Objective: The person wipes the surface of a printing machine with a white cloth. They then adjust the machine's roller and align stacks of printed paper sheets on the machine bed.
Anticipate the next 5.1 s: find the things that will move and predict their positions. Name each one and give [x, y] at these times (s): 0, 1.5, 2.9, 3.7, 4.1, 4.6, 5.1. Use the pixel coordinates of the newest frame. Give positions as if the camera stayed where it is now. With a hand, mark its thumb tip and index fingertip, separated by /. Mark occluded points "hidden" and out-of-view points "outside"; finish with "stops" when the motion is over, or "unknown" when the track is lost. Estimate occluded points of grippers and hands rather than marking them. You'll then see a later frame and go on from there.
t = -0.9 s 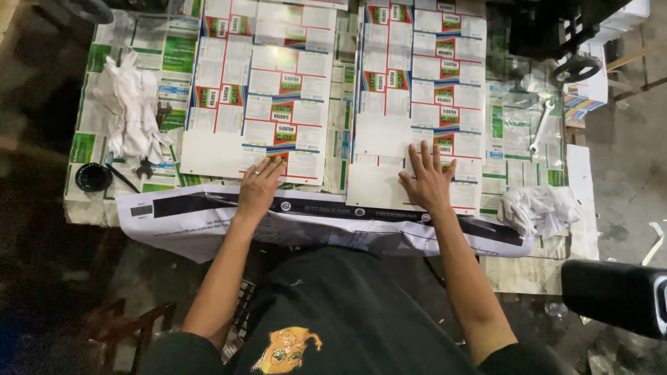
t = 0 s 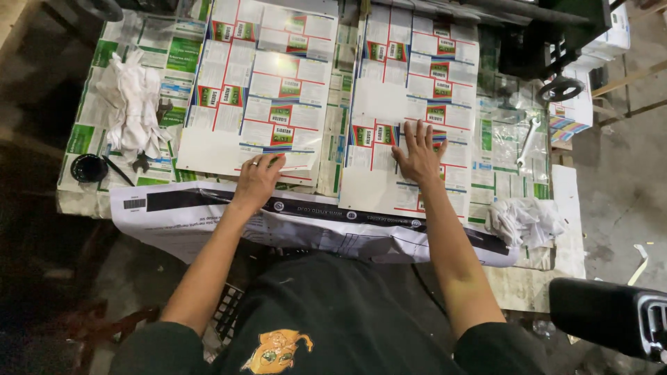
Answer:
printed paper sheet: [261, 89] [271, 52] [279, 16] hidden hidden hidden hidden
printed paper sheet: [391, 177] [408, 109] [410, 126] [425, 101] [425, 86] [424, 71] [429, 47]
printed paper sheet: hidden [257, 101] [257, 101] [257, 101] [257, 101] [261, 92] [269, 92]
left hand: [278, 174]/[283, 158] [292, 141]/[296, 120] [288, 183]/[283, 154] [276, 188]/[278, 170] [270, 186]/[277, 165] [274, 173]/[278, 158] [280, 189]/[289, 166]
right hand: [392, 149]/[408, 122] [414, 204]/[416, 201] [401, 229]/[404, 206] [394, 205]/[407, 177] [396, 188]/[409, 160] [396, 163]/[409, 135] [392, 229]/[403, 189]

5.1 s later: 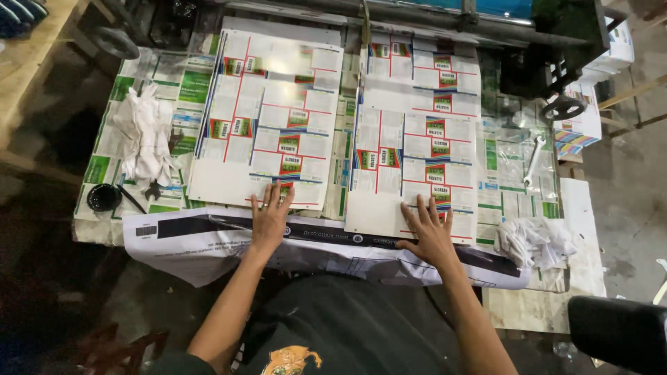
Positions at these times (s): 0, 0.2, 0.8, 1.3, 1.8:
printed paper sheet: [269, 117] [264, 112] [270, 83] [273, 64] [276, 53]
printed paper sheet: [413, 167] [413, 167] [412, 130] [421, 132] [410, 131]
left hand: [283, 208]/[291, 185] [287, 198]/[291, 177] [294, 167]/[297, 147] [296, 152]/[293, 129] [288, 215]/[287, 185]
right hand: [395, 242]/[404, 202] [404, 240]/[404, 210] [427, 214]/[428, 213] [438, 207]/[436, 192] [393, 230]/[402, 203]

